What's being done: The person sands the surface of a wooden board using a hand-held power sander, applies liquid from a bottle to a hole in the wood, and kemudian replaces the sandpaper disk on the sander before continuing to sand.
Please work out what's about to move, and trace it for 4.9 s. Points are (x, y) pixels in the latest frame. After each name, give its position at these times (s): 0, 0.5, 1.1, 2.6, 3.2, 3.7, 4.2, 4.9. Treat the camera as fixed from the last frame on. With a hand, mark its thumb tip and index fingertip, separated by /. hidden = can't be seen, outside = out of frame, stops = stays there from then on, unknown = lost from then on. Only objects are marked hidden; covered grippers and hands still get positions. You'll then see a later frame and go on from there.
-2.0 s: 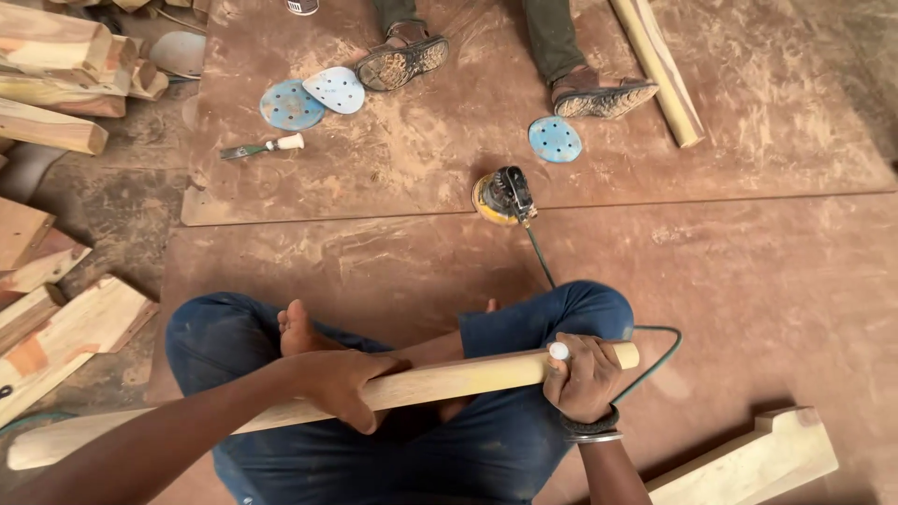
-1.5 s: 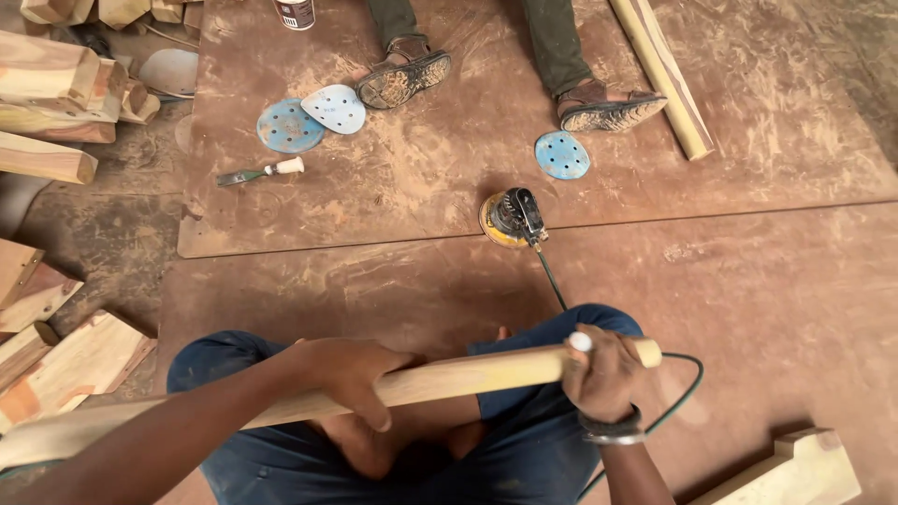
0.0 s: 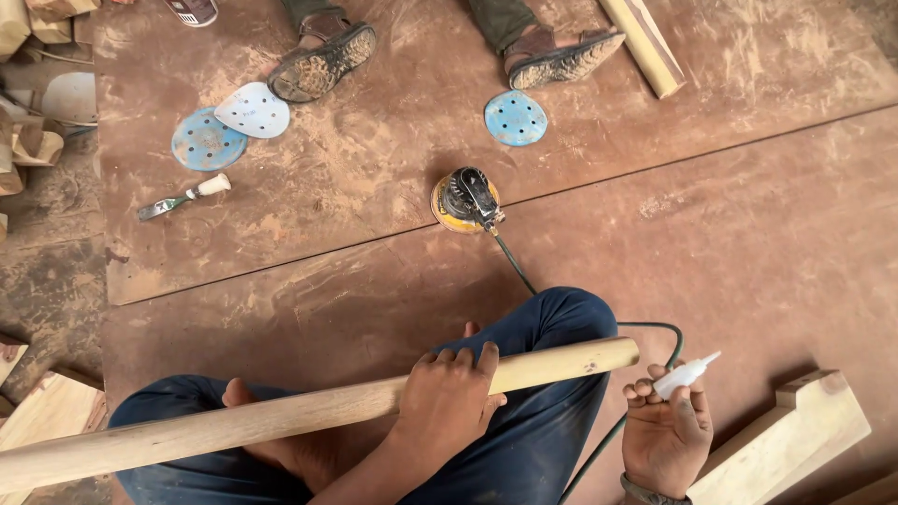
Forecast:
long pale wooden board: (302, 412) (421, 393) (476, 375) (435, 396) (435, 398) stops
small white glue bottle: (682, 376) (698, 382) (702, 384) (631, 422) (631, 422) (625, 423) stops
left hand: (501, 405)/(486, 350) (506, 403)/(498, 340) (477, 401)/(473, 339) (522, 413)/(508, 354) (523, 413)/(503, 357) stops
right hand: (688, 390)/(680, 369) (699, 397)/(691, 374) (705, 398)/(697, 374) (615, 418)/(642, 407) (614, 419)/(641, 408) (608, 420)/(637, 406) (609, 419)/(636, 406) (607, 423)/(630, 410)

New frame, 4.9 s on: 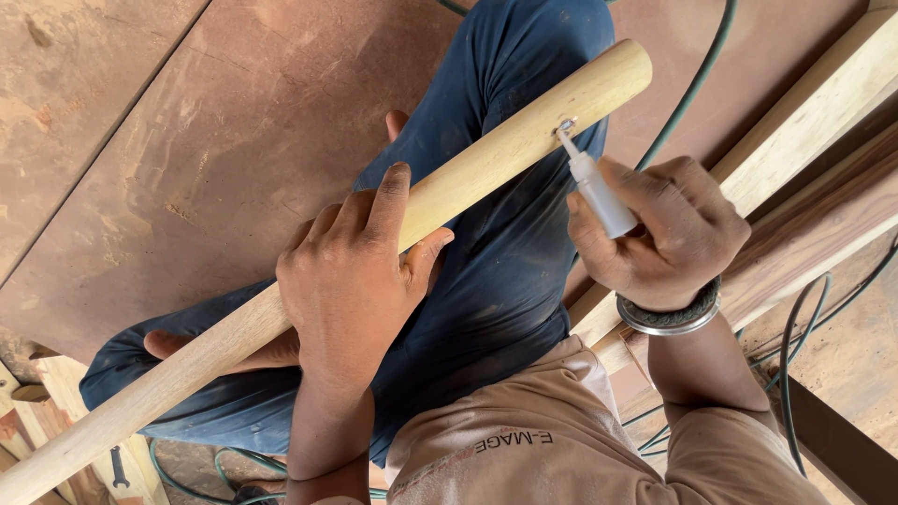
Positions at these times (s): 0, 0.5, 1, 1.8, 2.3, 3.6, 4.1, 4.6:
small white glue bottle: (600, 195) (618, 185) (625, 177) (633, 171) (622, 176) (625, 176) (619, 175) (623, 168)
right hand: (580, 201)/(617, 166) (590, 187)/(630, 154) (597, 180)/(634, 152) (604, 177)/(635, 154) (595, 181)/(625, 154) (601, 181)/(631, 156) (593, 171)/(630, 150) (596, 166)/(634, 143)

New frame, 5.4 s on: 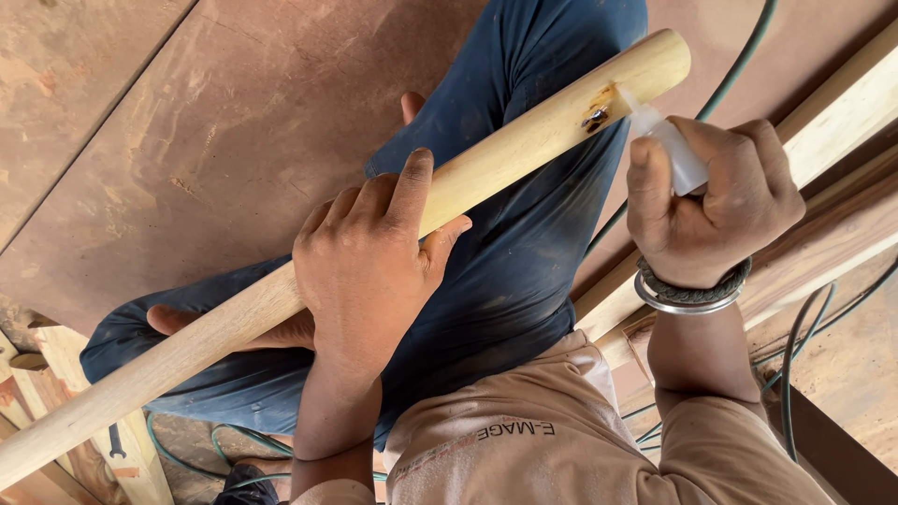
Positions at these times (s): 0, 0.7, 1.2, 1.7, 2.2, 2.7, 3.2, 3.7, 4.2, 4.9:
long pale wooden board: (328, 267) (330, 258) (329, 257) (328, 257) (329, 255) (323, 258) (315, 257) (247, 290) (284, 305) (298, 305)
small white glue bottle: (669, 149) (627, 182) (631, 185) (626, 182) (625, 187) (640, 179) (671, 173) outside outside outside
left hand: (468, 221)/(420, 155) (469, 222)/(417, 149) (471, 221)/(419, 148) (470, 222)/(418, 147) (470, 221)/(420, 146) (468, 222)/(416, 144) (468, 220)/(416, 142) (471, 215)/(420, 152) (461, 226)/(444, 187) (468, 216)/(448, 165)
right hand: (634, 151)/(674, 134) (608, 175)/(639, 157) (607, 182)/(638, 165) (609, 186)/(639, 165) (609, 190)/(633, 168) (627, 183)/(651, 161) (661, 181)/(684, 158) (811, 31)/outside (119, 31)/(96, 14) (125, 14)/(99, 1)

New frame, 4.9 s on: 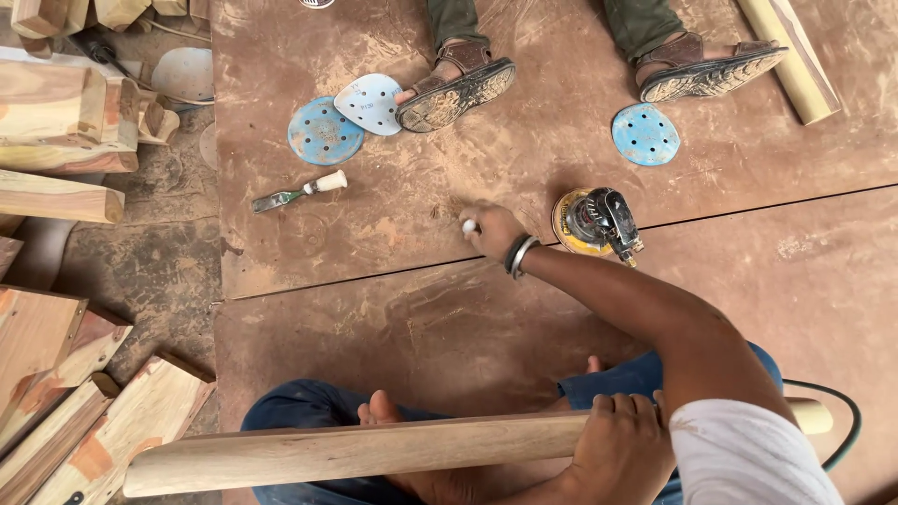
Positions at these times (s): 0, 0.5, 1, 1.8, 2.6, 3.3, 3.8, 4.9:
long pale wooden board: (470, 442) (461, 442) (455, 439) (458, 429) (521, 430) (498, 421) (490, 413) (474, 477)
small white glue bottle: (469, 227) (466, 218) (487, 239) stops
black and yellow power sander: (595, 222) (595, 222) (589, 223) (840, 272) outside outside (885, 456) (799, 488)
left hand: (656, 437)/(653, 398) (652, 433)/(639, 407) (649, 433)/(637, 401) (659, 453)/(659, 381) (651, 460)/(635, 408) (648, 450)/(646, 386) (658, 447)/(643, 386) (640, 497)/(640, 470)
right hand: (469, 235)/(464, 225) (466, 231)/(468, 185) (570, 209)/(596, 168) (816, 282)/(885, 235) outside outside (828, 458)/outside (757, 480)/(752, 418)

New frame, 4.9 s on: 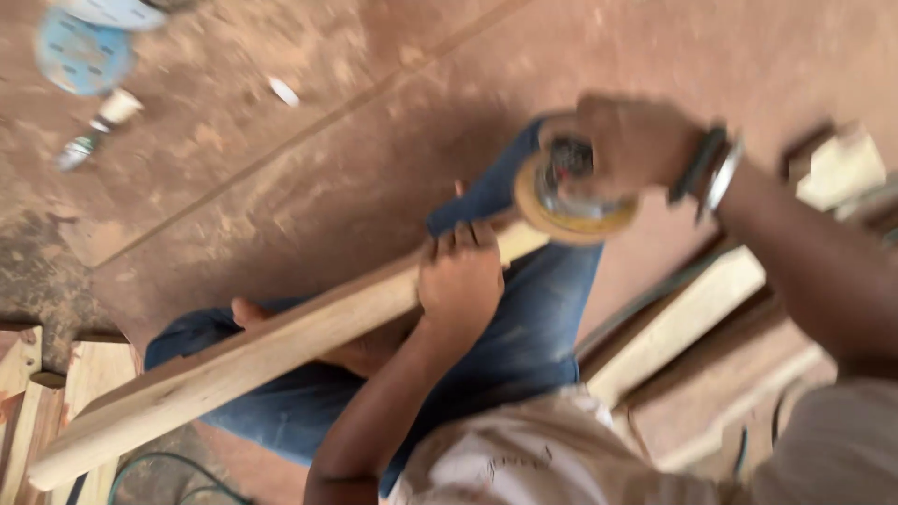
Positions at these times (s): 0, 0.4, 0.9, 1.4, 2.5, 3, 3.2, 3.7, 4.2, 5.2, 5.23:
long pale wooden board: (330, 320) (295, 296) (325, 331) (304, 276) (303, 266) (327, 293) (306, 274) (384, 236) (415, 232) (422, 223) (422, 222)
black and yellow power sander: (575, 180) (531, 165) (570, 149) (547, 149) (568, 136) (598, 126) (583, 176) (704, 186) (644, 158) (654, 139) (654, 139)
left hand: (491, 258)/(476, 237) (473, 242)/(438, 205) (490, 265)/(463, 235) (467, 230)/(431, 188) (451, 232)/(429, 177) (474, 249)/(451, 216) (467, 242)/(443, 198) (482, 229)/(456, 187) (504, 220)/(477, 175) (576, 186)/(568, 134) (569, 185)/(561, 135)
right hand: (560, 191)/(542, 136) (534, 186)/(531, 144) (550, 156)/(536, 100) (544, 183)/(544, 143) (562, 164)/(569, 122) (576, 129)/(581, 77) (596, 208)/(591, 161) (690, 206)/(748, 163) (627, 169)/(671, 125) (665, 166)/(708, 124) (660, 166)/(704, 123)

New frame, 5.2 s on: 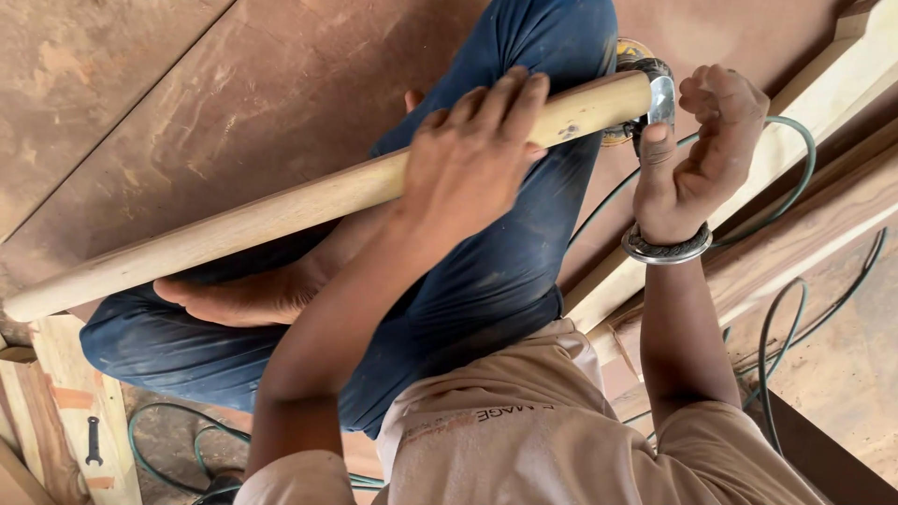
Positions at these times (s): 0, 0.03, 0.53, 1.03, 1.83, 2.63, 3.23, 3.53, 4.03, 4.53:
long pale wooden board: (344, 194) (343, 193) (336, 196) (250, 228) (285, 208) (168, 372) (133, 410) (123, 414) (118, 414) (97, 360)
left hand: (538, 147)/(531, 79) (529, 147)/(521, 80) (325, 200)/(317, 173) (23, 286)/(60, 294) (87, 267)/(99, 256) (64, 429)/(76, 382) (56, 474)/(56, 411) (55, 472)/(57, 416) (39, 462)/(57, 422) (24, 457)/(44, 416)
right hand: (647, 131)/(713, 72) (642, 130)/(708, 70) (517, 153)/(545, 88) (209, 258)/(155, 228) (137, 285)/(58, 269) (192, 377)/(122, 354) (198, 377)/(138, 366) (198, 378)/(139, 368) (196, 377)/(133, 369) (179, 354)/(110, 341)

